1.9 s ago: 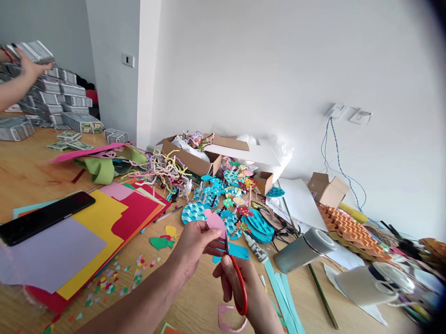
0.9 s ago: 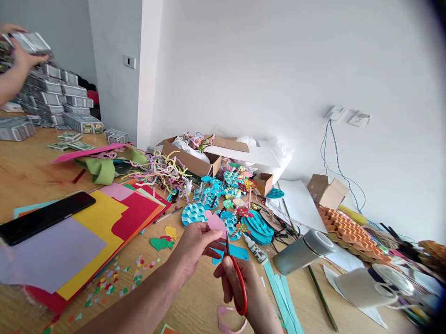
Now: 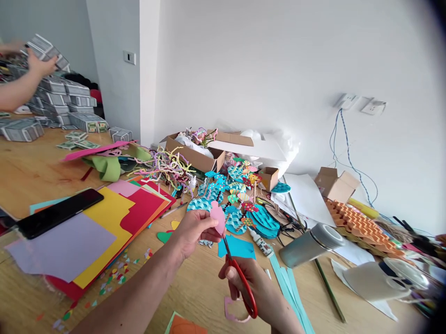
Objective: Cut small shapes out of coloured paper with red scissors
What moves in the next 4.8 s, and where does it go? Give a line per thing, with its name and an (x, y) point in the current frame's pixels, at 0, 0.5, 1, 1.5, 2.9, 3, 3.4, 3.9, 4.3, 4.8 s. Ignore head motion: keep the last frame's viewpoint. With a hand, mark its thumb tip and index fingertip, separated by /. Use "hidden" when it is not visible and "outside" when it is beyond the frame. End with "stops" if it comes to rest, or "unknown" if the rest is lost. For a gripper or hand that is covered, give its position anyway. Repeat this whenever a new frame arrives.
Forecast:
red scissors: (236, 267) (234, 272) (234, 273) (235, 272) (237, 275) (237, 275) (237, 275) (259, 283) outside outside
pink paper fish shape: (218, 217) (222, 226) (223, 228) (223, 228) (224, 229) (224, 229) (225, 228) (223, 221) (231, 228) (236, 231)
left hand: (223, 221)/(222, 226) (225, 232)/(222, 236) (226, 234)/(222, 238) (226, 235)/(222, 237) (227, 234)/(221, 237) (227, 234)/(221, 237) (227, 234)/(222, 238) (226, 226)/(222, 228) (236, 238)/(229, 238) (241, 242)/(234, 243)
right hand: (226, 264)/(222, 284) (222, 270)/(222, 291) (222, 271)/(223, 292) (221, 272)/(226, 292) (219, 276)/(232, 292) (219, 275)/(233, 293) (218, 275)/(231, 292) (240, 280)/(246, 294) (278, 325)/outside outside/(228, 318)

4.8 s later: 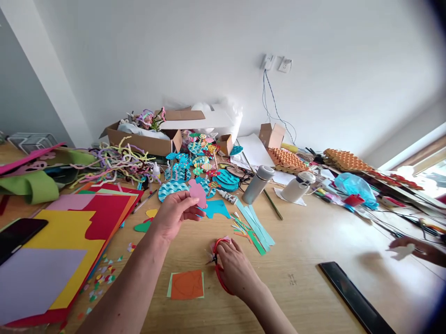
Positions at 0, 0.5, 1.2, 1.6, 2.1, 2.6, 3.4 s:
red scissors: (217, 263) (220, 244) (226, 208) (233, 203) (228, 206) (234, 202) (235, 202)
pink paper fish shape: (198, 193) (207, 200) (203, 197) (206, 214) (202, 213) (172, 195) (155, 217)
left hand: (202, 199)/(199, 202) (211, 204)/(206, 208) (204, 197)/(200, 202) (205, 210)/(201, 212) (198, 210)/(195, 210) (164, 193)/(164, 193) (140, 216)/(150, 215)

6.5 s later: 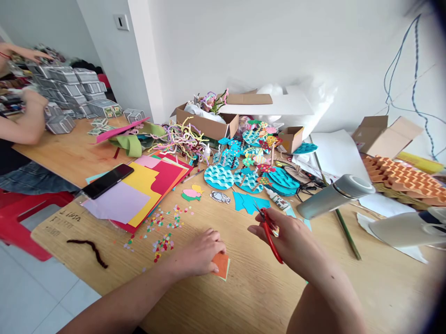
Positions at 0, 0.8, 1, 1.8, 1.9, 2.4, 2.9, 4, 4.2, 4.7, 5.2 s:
red scissors: (268, 232) (267, 232) (266, 232) (277, 218) (283, 217) (301, 211) (299, 209) (264, 212) stops
orange paper piece: (221, 265) (221, 266) (222, 267) (229, 224) (234, 207) (265, 191) (263, 188) (253, 173) (252, 174) stops
left hand: (218, 273)/(225, 259) (216, 271)/(224, 259) (217, 271)/(224, 260) (236, 218)/(228, 214) (241, 199)/(232, 197) (267, 187)/(259, 188) (265, 190)/(263, 193) (257, 177)/(255, 179) (258, 178)/(257, 178) (259, 181)/(257, 183) (257, 181)/(256, 182)
right hand: (251, 223)/(260, 227) (250, 225)/(257, 227) (251, 225)/(257, 228) (256, 210)/(260, 211) (259, 207)/(260, 205) (280, 196)/(277, 194) (278, 196)/(277, 193) (251, 199)/(245, 213) stops

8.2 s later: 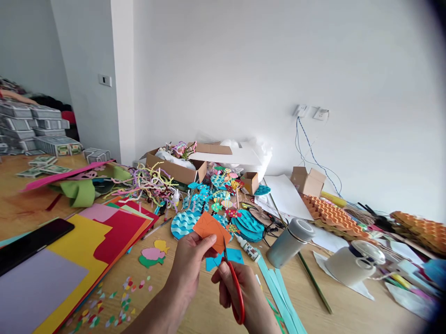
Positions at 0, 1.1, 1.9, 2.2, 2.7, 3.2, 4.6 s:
left hand: (218, 234)/(218, 235) (219, 236)/(220, 235) (220, 237)/(222, 237) (219, 236)/(221, 237) (220, 238)/(222, 239) (220, 238)/(222, 239) (222, 241)/(222, 243)

